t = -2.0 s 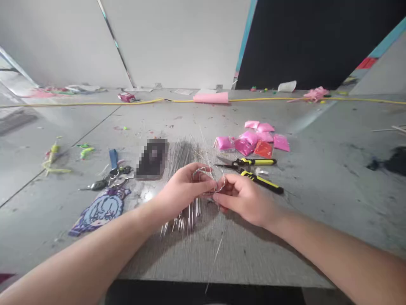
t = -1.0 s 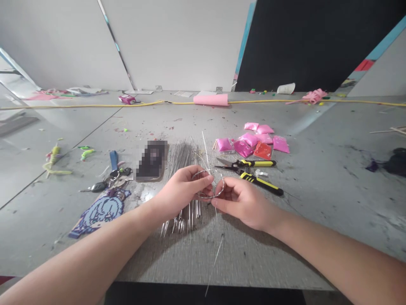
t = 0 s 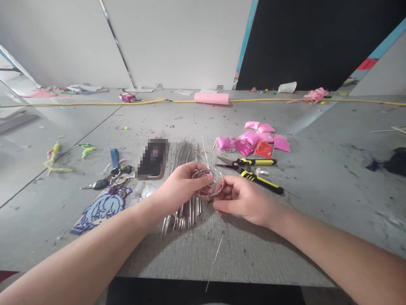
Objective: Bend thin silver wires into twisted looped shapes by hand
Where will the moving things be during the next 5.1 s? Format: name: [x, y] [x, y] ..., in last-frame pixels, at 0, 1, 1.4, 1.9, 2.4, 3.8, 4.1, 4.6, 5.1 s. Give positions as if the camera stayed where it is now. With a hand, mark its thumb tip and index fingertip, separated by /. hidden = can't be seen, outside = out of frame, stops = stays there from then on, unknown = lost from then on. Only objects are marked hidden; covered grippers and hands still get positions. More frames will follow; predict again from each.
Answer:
left hand: [218, 177]/[210, 175] [215, 175]/[208, 173] [215, 173]/[209, 174] [215, 172]/[208, 173] [215, 173]/[207, 176] [220, 181]/[206, 178] [219, 181]/[206, 177] [216, 177]/[209, 175] [219, 187]/[216, 180]
right hand: [213, 204]/[217, 195] [215, 196]/[219, 199] [213, 202]/[217, 192] [212, 200]/[216, 193] [212, 198]/[218, 195] [215, 196]/[221, 197] [215, 196]/[221, 197] [220, 198]/[222, 196] [223, 198]/[222, 198]

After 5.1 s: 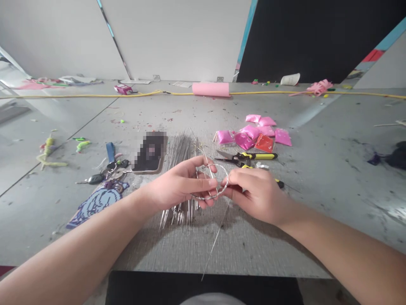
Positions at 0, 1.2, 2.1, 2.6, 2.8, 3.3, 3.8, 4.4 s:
left hand: [219, 181]/[215, 174] [221, 191]/[224, 172] [220, 186]/[221, 174] [224, 186]/[222, 178] [223, 182]/[221, 175] [221, 181]/[218, 173] [221, 177]/[216, 172] [219, 177]/[216, 172]
right hand: [222, 192]/[222, 192] [218, 182]/[215, 166] [220, 180]/[219, 173] [222, 185]/[223, 180] [221, 180]/[225, 173] [224, 172]/[220, 175] [218, 186]/[217, 170] [219, 183]/[223, 175]

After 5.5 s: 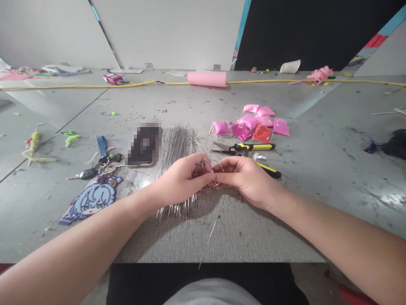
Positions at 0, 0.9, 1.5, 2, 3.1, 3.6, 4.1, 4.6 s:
left hand: [218, 175]/[210, 177] [214, 171]/[211, 171] [218, 173]/[210, 176] [215, 180]/[212, 170] [215, 182]/[219, 162] [217, 187]/[216, 164] [217, 184]/[214, 165] [216, 184]/[214, 164]

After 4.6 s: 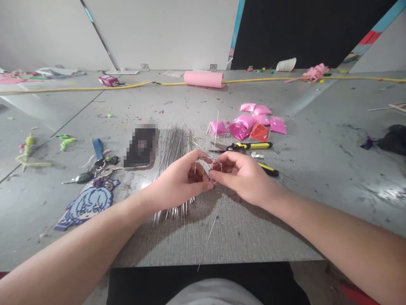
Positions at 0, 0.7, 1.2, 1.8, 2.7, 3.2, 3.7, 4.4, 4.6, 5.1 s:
twisted silver wire loop: [208, 171] [209, 171] [213, 177] [214, 181] [212, 181] [210, 179] [217, 179] [208, 169] stops
left hand: [213, 184]/[211, 165] [212, 183]/[212, 164] [214, 194]/[216, 174] [210, 197]/[213, 186] [208, 195]/[213, 184] [205, 187]/[213, 179] [206, 186]/[219, 183] [212, 183]/[208, 166] stops
right hand: [209, 174]/[212, 168] [210, 175]/[214, 166] [221, 162]/[221, 169] [217, 173]/[224, 179] [214, 172]/[220, 180] [220, 170]/[220, 176] [224, 175]/[227, 181] [223, 165]/[215, 175] [215, 182]/[213, 181] [211, 178]/[219, 186]

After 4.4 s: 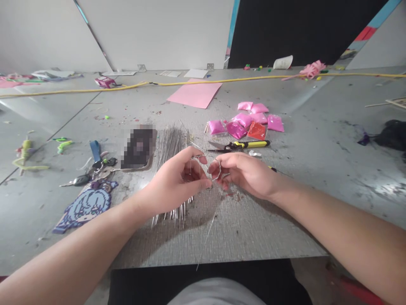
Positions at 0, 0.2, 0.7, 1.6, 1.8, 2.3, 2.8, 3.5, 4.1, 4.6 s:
left hand: [210, 182]/[205, 166] [209, 182]/[206, 166] [209, 180]/[205, 163] [209, 178]/[206, 167] [209, 178]/[206, 168] [210, 178]/[206, 168] [208, 173]/[203, 162] [208, 173]/[202, 163] [210, 175]/[205, 167] [214, 176]/[208, 174]
right hand: [220, 164]/[212, 174] [212, 181]/[210, 181] [209, 178]/[216, 186] [211, 179]/[210, 188] [212, 181]/[210, 188] [211, 183]/[216, 185] [210, 174]/[217, 161] [211, 173]/[207, 162] [217, 169]/[211, 173] [214, 169]/[211, 170]

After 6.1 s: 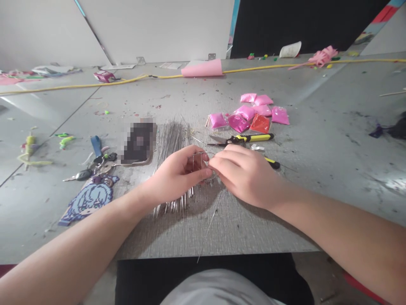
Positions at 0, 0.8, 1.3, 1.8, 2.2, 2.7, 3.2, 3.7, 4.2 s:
twisted silver wire loop: [205, 167] [203, 168] [204, 169] [200, 167] stops
left hand: [214, 171]/[208, 166] [214, 174]/[207, 170] [213, 168]/[209, 171] [209, 162]/[206, 167] [209, 162]/[203, 165] [208, 161]/[203, 162] [206, 160]/[203, 164] [212, 161]/[205, 165] [208, 158]/[205, 163]
right hand: [218, 166]/[213, 175] [219, 169]/[213, 175] [217, 167]/[213, 171] [213, 179]/[209, 164] [209, 185]/[207, 165] [208, 181]/[206, 162] [208, 179]/[205, 162] [216, 164]/[210, 168] [221, 163]/[207, 173]

